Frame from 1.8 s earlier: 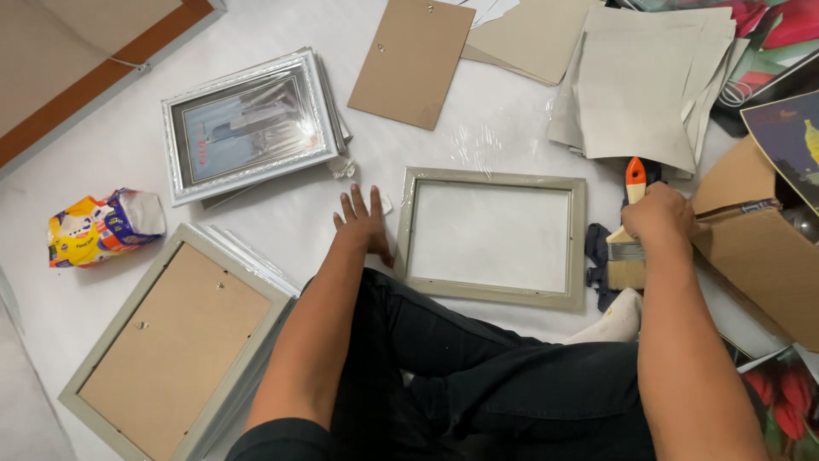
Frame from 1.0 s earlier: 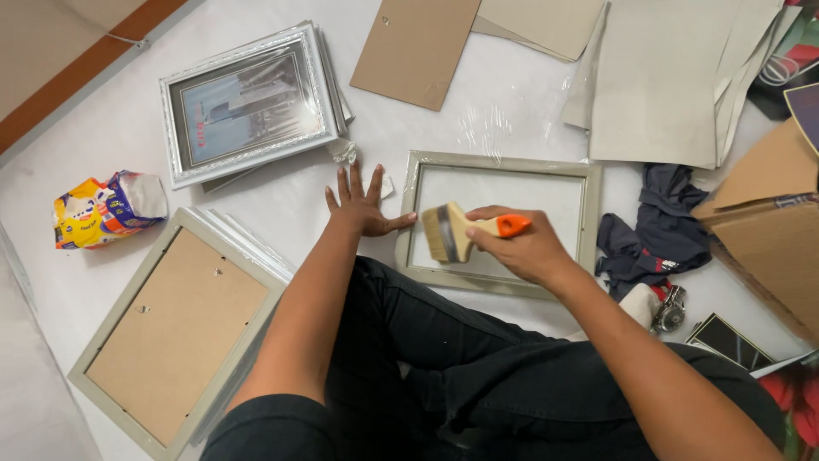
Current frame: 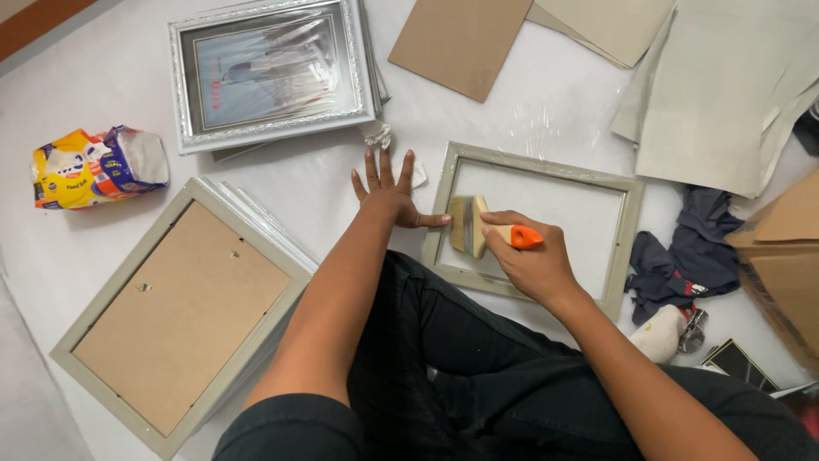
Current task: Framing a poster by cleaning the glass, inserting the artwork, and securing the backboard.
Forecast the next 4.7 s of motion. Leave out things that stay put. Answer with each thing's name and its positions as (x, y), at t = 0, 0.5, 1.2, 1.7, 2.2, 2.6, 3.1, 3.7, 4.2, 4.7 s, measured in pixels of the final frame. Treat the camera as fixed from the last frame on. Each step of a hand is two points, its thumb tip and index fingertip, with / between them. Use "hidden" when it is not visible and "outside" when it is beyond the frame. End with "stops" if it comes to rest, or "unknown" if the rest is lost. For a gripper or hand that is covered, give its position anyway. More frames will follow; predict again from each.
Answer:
paintbrush with orange-tipped handle: (489, 230) (653, 270) (491, 203) (596, 203) (518, 238) (531, 246) (578, 249) (615, 260) (525, 217) (615, 223)
left hand: (452, 223)/(409, 154) (455, 226)/(415, 154) (464, 227)/(422, 155) (466, 223)/(423, 152) stops
right hand: (494, 238)/(487, 220) (657, 274)/(658, 264) (491, 198)/(487, 190) (604, 200)/(603, 190) (506, 248)/(508, 241) (534, 248)/(529, 235) (564, 258)/(565, 252) (620, 260)/(617, 249) (511, 228)/(514, 217) (623, 219)/(622, 208)

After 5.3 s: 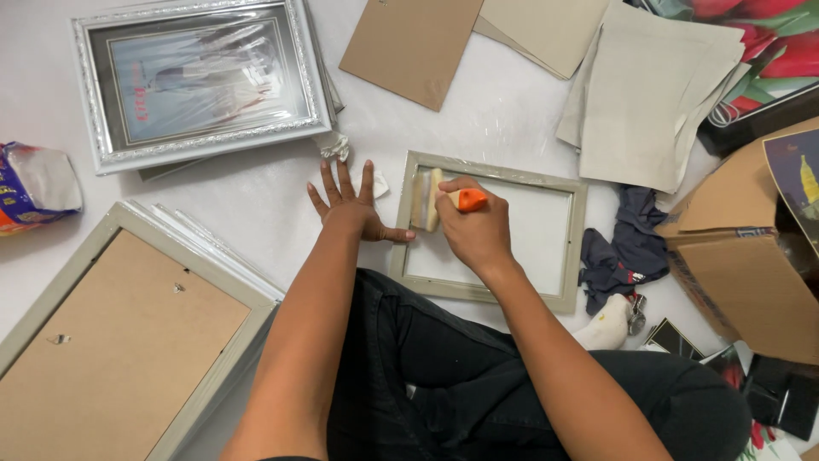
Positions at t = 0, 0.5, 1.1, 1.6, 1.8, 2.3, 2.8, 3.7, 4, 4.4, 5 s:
paintbrush with orange-tipped handle: (445, 200) (454, 260) (515, 199) (591, 228) (586, 274) (528, 289) (454, 261) (461, 238) (484, 200) (501, 253) (522, 305)
right hand: (444, 203)/(440, 192) (457, 262)/(451, 254) (519, 194)/(516, 186) (588, 226)/(587, 215) (584, 277)/(582, 268) (533, 296)/(530, 297) (458, 268)/(453, 262) (471, 248)/(460, 242) (489, 216)/(482, 206) (511, 266)/(499, 256) (529, 323)/(521, 321)

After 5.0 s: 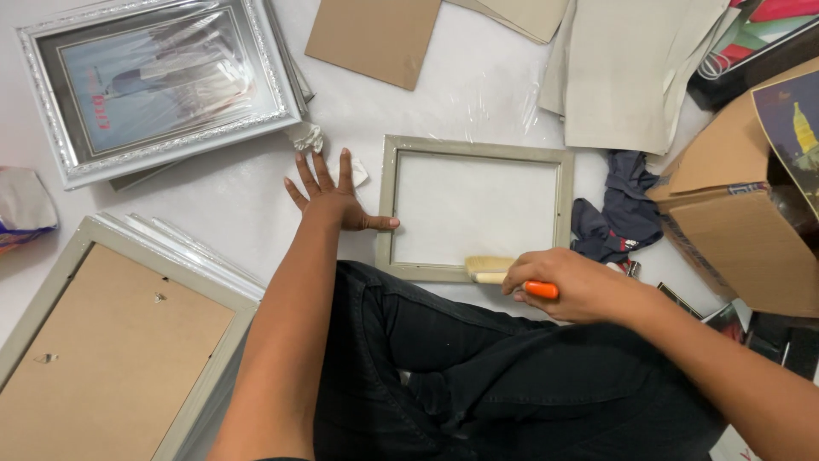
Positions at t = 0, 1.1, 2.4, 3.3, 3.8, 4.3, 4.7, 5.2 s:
paintbrush with orange-tipped handle: (509, 279) (483, 230) (606, 225) (610, 233) (628, 232) stops
small folded white tissue: (358, 173) (358, 173) (358, 173) (363, 170) (483, 240) (483, 224) (486, 219) (486, 214)
left hand: (400, 223)/(343, 153) (398, 221)/(340, 150) (386, 222)/(327, 145) (363, 174)/(350, 157) (475, 234)/(474, 220) (462, 224)/(458, 217) (463, 223)/(454, 228) (474, 209)/(470, 215)
right hand: (520, 297)/(512, 295) (476, 246)/(467, 237) (587, 204)/(614, 184) (575, 228)/(579, 208) (499, 250)/(496, 219) (499, 220)/(495, 222) (497, 210)/(500, 210) (495, 216)/(488, 208)

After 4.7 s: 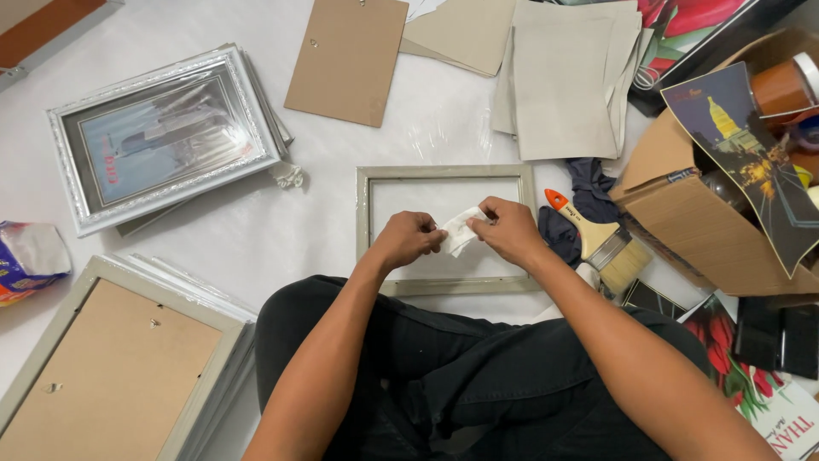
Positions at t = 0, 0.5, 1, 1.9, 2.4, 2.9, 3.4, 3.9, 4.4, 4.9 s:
small folded white tissue: (461, 229) (456, 222) (458, 229) (462, 217) (467, 230) (395, 232) (387, 247) (380, 262) (388, 237) (396, 214)
left hand: (442, 237)/(436, 243) (446, 221)/(445, 228) (448, 233)/(444, 226) (456, 227)/(446, 210) (397, 172)/(387, 157) (372, 184)/(370, 166) (370, 186)/(371, 164) (374, 186)/(374, 165) (374, 186)/(374, 156) (383, 187)/(380, 146)
right hand: (473, 222)/(477, 223) (468, 226)/(462, 220) (465, 233)/(461, 222) (462, 222)/(465, 218) (474, 237)/(470, 227) (409, 235)/(408, 235) (388, 189)/(386, 191) (398, 260)/(398, 263) (405, 194)/(402, 195) (412, 227)/(414, 227)

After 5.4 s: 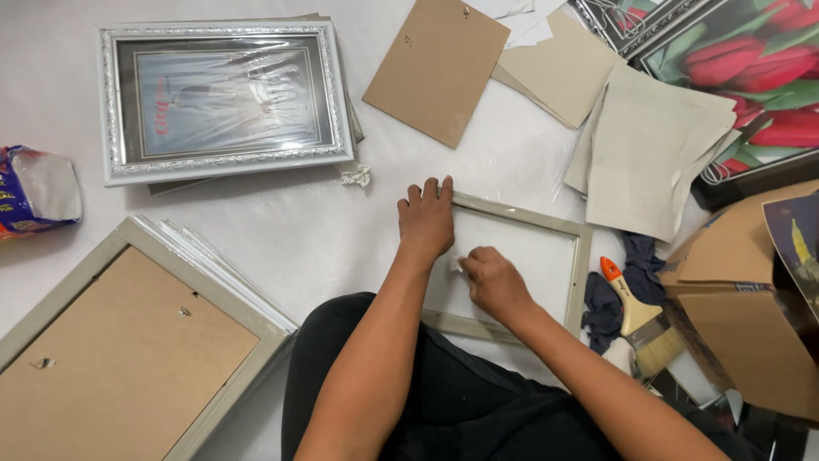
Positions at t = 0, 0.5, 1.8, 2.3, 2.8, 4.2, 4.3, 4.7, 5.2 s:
small folded white tissue: (458, 264) (470, 246) (482, 250) (481, 277) (489, 247) (478, 238) (477, 237) (480, 298) (487, 283)
left hand: (436, 224)/(446, 182) (435, 232)/(442, 182) (432, 235)/(437, 187) (431, 235)/(436, 186) (468, 256)/(483, 243) (475, 218)/(475, 217) (470, 235)/(470, 235) (472, 296)/(475, 295) (477, 216)/(478, 217)
right hand: (472, 269)/(464, 268) (482, 249)/(479, 251) (493, 252)/(492, 257) (493, 280)/(490, 283) (492, 256)/(491, 261) (594, 252)/(576, 234) (592, 250)/(575, 234) (592, 256)/(572, 241) (584, 249)/(563, 235)

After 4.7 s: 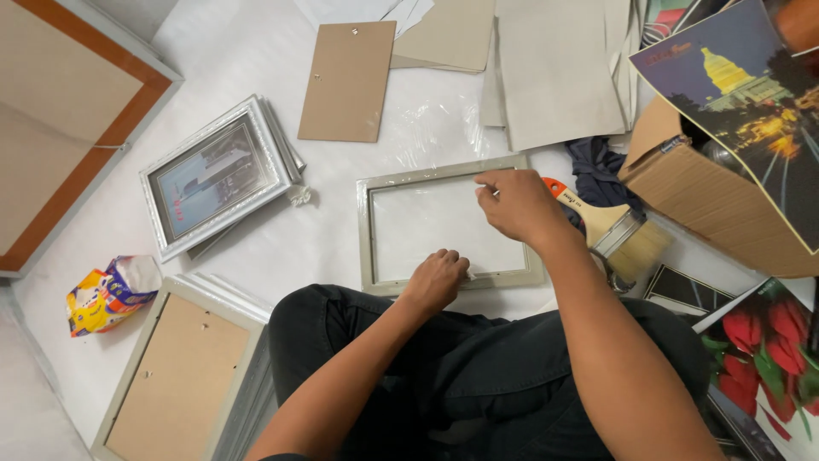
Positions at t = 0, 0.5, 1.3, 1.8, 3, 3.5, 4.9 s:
small folded white tissue: (467, 273) (471, 255) (477, 228) (486, 215) (495, 226) (491, 220) hidden
left hand: (455, 273)/(461, 271) (452, 196)/(455, 195) (470, 230)/(471, 228) (474, 219)/(478, 217) (481, 226)/(486, 225) (478, 225)/(480, 222) (458, 193)/(459, 195)
right hand: (486, 193)/(475, 185) (474, 190)/(467, 183) (500, 155)/(497, 147) (507, 142)/(500, 135) (513, 133)/(505, 130) (515, 129)/(505, 126) (473, 232)/(478, 236)

